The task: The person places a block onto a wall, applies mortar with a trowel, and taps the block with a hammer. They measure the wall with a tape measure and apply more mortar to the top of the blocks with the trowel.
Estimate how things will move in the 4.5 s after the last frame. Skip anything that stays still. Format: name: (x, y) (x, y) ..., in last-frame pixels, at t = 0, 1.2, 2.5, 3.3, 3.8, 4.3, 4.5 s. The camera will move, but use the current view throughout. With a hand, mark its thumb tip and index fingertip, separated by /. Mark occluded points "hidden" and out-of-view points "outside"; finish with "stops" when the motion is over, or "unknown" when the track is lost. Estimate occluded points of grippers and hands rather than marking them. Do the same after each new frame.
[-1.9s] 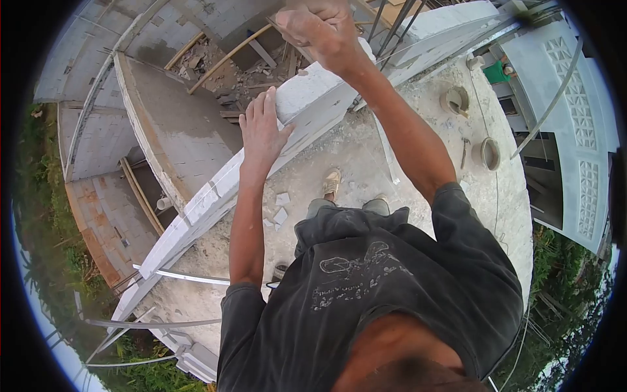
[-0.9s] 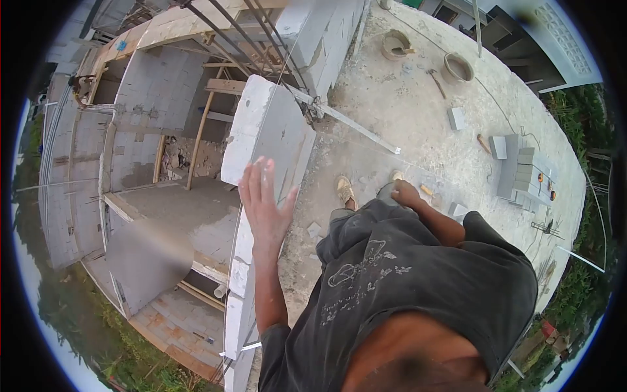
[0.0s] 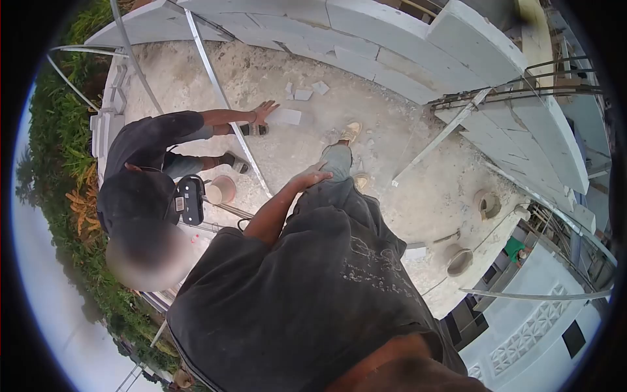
light grey concrete block: (285, 117) (306, 112) (412, 203) (505, 194) (493, 185) (477, 176) (478, 175)
left hand: (333, 173)/(325, 162) (290, 123)/(297, 110) (379, 218)/(389, 195) (490, 196)/(496, 179) (482, 187)/(489, 175) (465, 183)/(470, 169) (463, 182)/(469, 168)
right hand: (414, 193)/(416, 192) (333, 229)/(343, 235) (478, 288)/(480, 283) (499, 255)/(500, 252) (482, 229)/(484, 228) (482, 194)/(488, 184) (472, 176)/(476, 166)

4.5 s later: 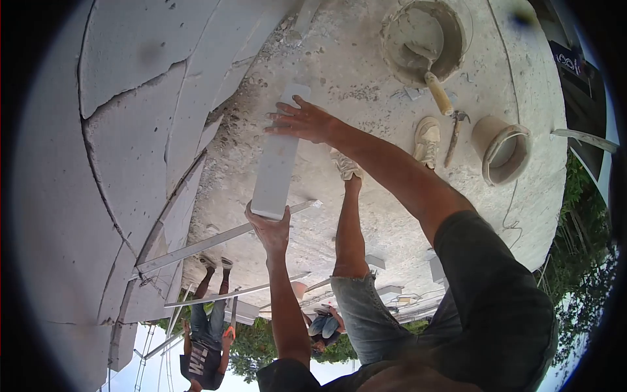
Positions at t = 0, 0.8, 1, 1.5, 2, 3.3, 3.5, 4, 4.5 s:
light grey concrete block: (279, 154) (279, 153) (276, 156) (326, 234) hidden hidden hidden hidden hidden
left hand: (288, 209)/(251, 200) (286, 170)/(263, 134) (288, 167)/(269, 130) (328, 305)/(267, 267) unknown
right hand: (300, 130)/(267, 129) (290, 139)/(270, 128) (340, 141)/(317, 122) (456, 325)/(473, 288) (516, 308)/(532, 285) (509, 311)/(527, 284) stops

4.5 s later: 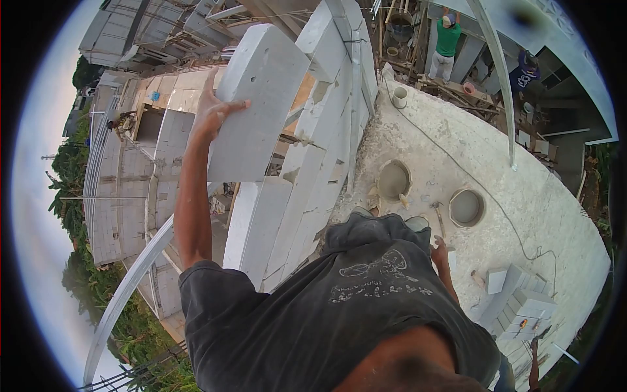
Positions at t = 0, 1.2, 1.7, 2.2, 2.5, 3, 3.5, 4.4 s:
light grey concrete block: (257, 104) (350, 257) (354, 235) (360, 237) stops
trowel with wooden handle: (401, 197) (401, 197) (401, 197) (398, 188) (397, 182) (398, 191) (409, 204) (306, 154)
left hand: (249, 107)/(218, 70) (356, 265)/(327, 241) (361, 239)/(344, 231) (373, 258)/(358, 253) (408, 292)/(391, 294) (408, 290)/(389, 292) (413, 297)/(399, 295) (356, 297)/(352, 295)
right hand: (428, 245)/(436, 235) (451, 231)/(450, 218) (399, 206)/(401, 196) (401, 196)/(403, 189) (398, 192)/(401, 189) (398, 198)/(403, 193) (415, 218)/(420, 212) (303, 156)/(300, 164)

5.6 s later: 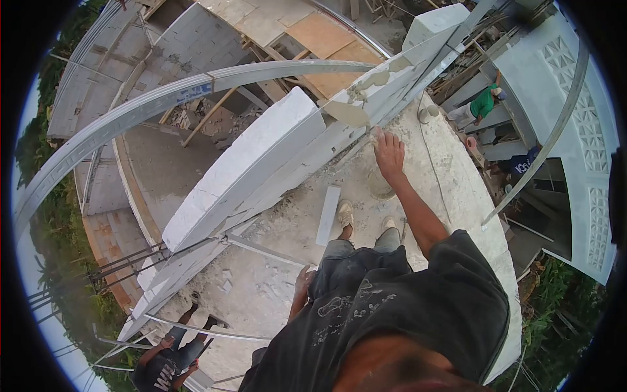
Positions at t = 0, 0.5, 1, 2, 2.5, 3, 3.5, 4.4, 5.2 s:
trowel with wooden handle: (361, 122) (369, 154) (410, 95) (372, 126) (406, 92) (359, 130) (392, 170) (388, 188) (361, 147)
left hand: (314, 270)/(309, 266) (317, 266)/(311, 260) (316, 265)/(309, 258) (315, 265)/(309, 258) (322, 265)/(312, 259) (358, 271)/(347, 266) (354, 277)/(346, 273) (372, 269)/(357, 258) (371, 269)/(359, 264)
right hand: (380, 146)/(378, 128) (389, 181)/(382, 161) (407, 130)/(415, 111) (402, 149)/(390, 131) (402, 123)/(411, 105) (379, 160)/(374, 139) (400, 198)/(403, 179) (392, 194)/(395, 192) (373, 175)/(374, 165)

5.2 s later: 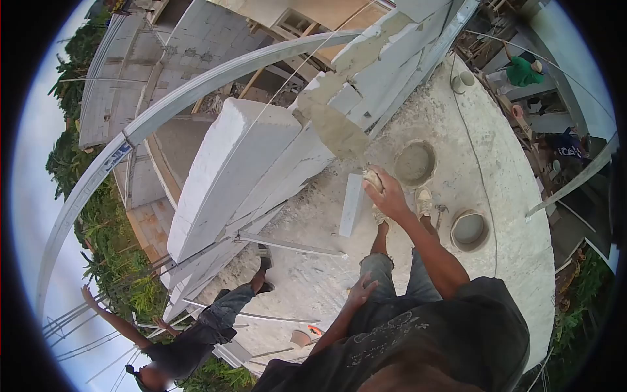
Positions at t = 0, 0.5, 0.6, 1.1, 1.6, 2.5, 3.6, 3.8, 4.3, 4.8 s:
trowel with wooden handle: (351, 147) (315, 159) (328, 163) (321, 163) (300, 141) (444, 68) (447, 17) (444, 27) (512, 137) (471, 184)
left hand: (377, 283)/(368, 272) (360, 285)/(353, 274) (360, 284)/(352, 272) (363, 283)/(356, 270) (359, 282)/(352, 269) (362, 283)/(353, 273) (380, 285)/(370, 276) (380, 282)/(370, 273) (388, 277)/(378, 265) (461, 257)/(428, 213)
right hand: (365, 185)/(370, 169) (318, 201)/(329, 184) (332, 208)/(344, 191) (329, 215)/(338, 196) (313, 189)/(320, 163) (477, 104)/(478, 71) (459, 49)/(464, 53) (441, 43)/(446, 51) (502, 175)/(510, 150) (466, 252)/(473, 200)

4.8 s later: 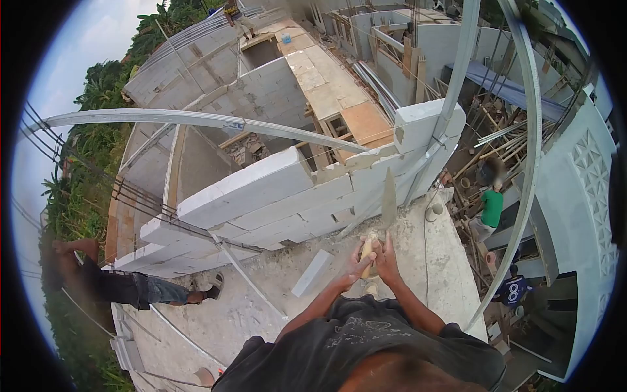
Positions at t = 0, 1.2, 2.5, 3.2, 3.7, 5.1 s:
trowel with wooden handle: (384, 218) (355, 238) (379, 260) (368, 263) (363, 268) (413, 162)
left hand: (373, 253)/(362, 238) (346, 273)/(324, 255) (331, 322)/(325, 310) (328, 317)/(320, 309) (326, 315)/(318, 307) (334, 302)/(323, 295)
right hand: (374, 244)/(386, 230) (403, 308)/(405, 310) (379, 271)/(382, 266) (370, 265)/(375, 268) (361, 273)/(365, 275) (426, 177)/(428, 177)

